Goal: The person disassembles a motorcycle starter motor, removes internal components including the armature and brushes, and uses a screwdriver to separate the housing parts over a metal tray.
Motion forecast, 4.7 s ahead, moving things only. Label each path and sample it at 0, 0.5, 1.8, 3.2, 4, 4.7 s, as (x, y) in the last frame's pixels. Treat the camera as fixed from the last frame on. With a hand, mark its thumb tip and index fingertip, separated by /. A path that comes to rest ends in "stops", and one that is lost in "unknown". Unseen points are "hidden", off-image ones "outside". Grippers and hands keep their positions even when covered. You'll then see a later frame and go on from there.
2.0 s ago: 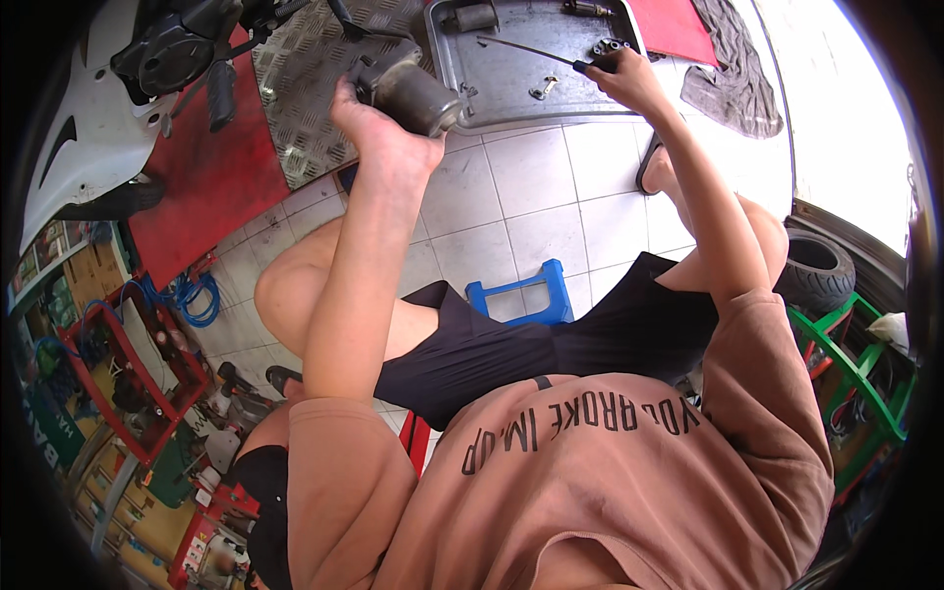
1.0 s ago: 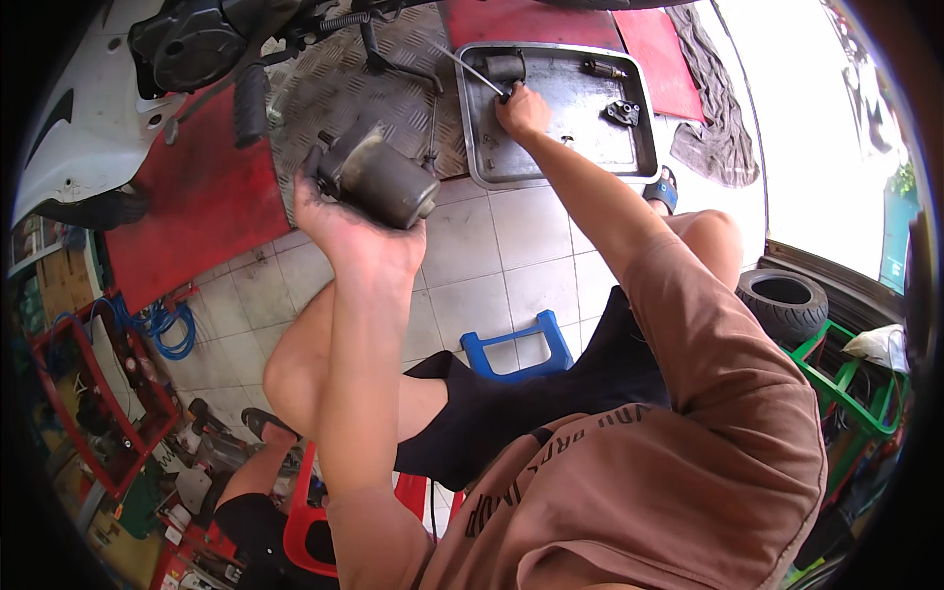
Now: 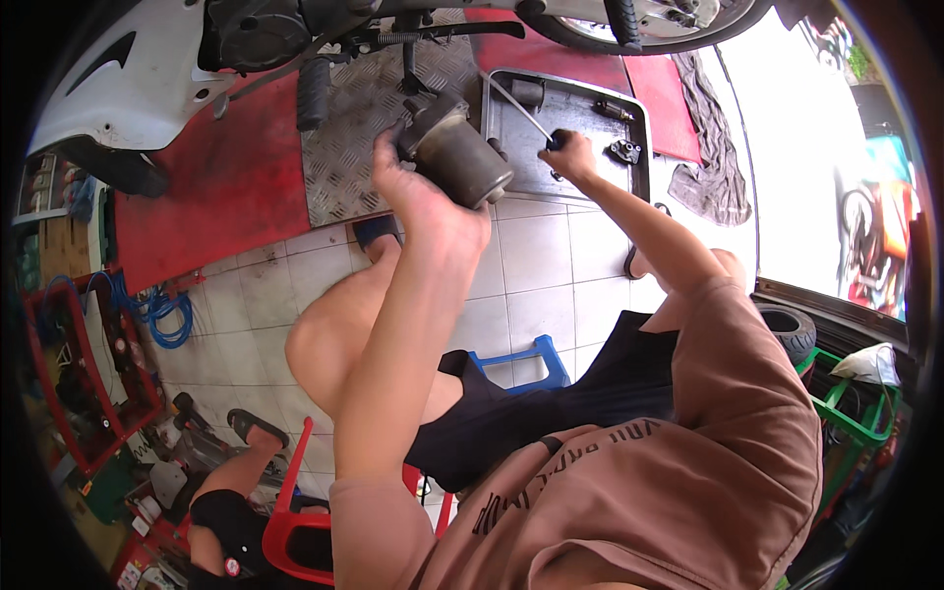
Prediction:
grey cylindrical starter motor: (454, 152) (547, 170) (598, 233) (500, 119) (484, 126) (481, 127)
long blue-handled screwdriver: (531, 119) (679, 145) (629, 169) (610, 170) (571, 186) (569, 178)
left hand: (389, 131)/(429, 115) (503, 146)/(545, 134) (576, 202)/(605, 206) (462, 53)/(487, 74) (437, 53)/(452, 70) (429, 58)/(447, 72)
right hand: (541, 152)/(551, 146) (633, 215)/(643, 197) (624, 226)/(633, 186) (641, 240)/(632, 244) (619, 248)/(618, 261) (619, 247)/(620, 242)

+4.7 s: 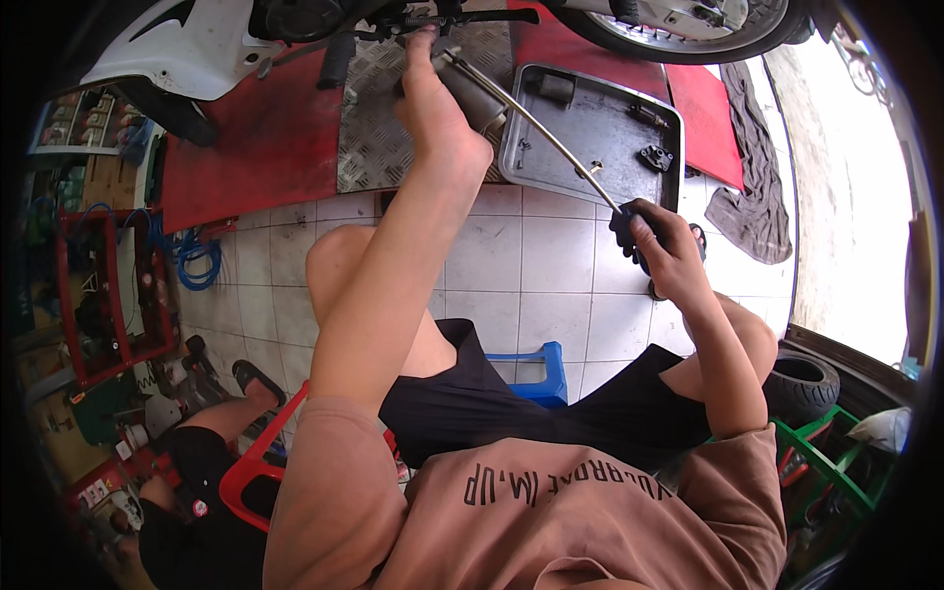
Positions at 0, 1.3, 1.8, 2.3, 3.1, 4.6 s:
grey cylindrical starter motor: (469, 93) (445, 92) (454, 100) stops
left hand: (418, 29)/(440, 44) (387, 42)/(429, 46) (399, 40)/(436, 46) (399, 41)/(427, 51) (400, 45)/(437, 46) (400, 48)/(436, 48)
right hand: (616, 233)/(621, 230) (608, 232)/(618, 224) (622, 213)/(616, 227) (616, 221)/(616, 232) (616, 231)/(625, 227) (625, 219)/(624, 223)

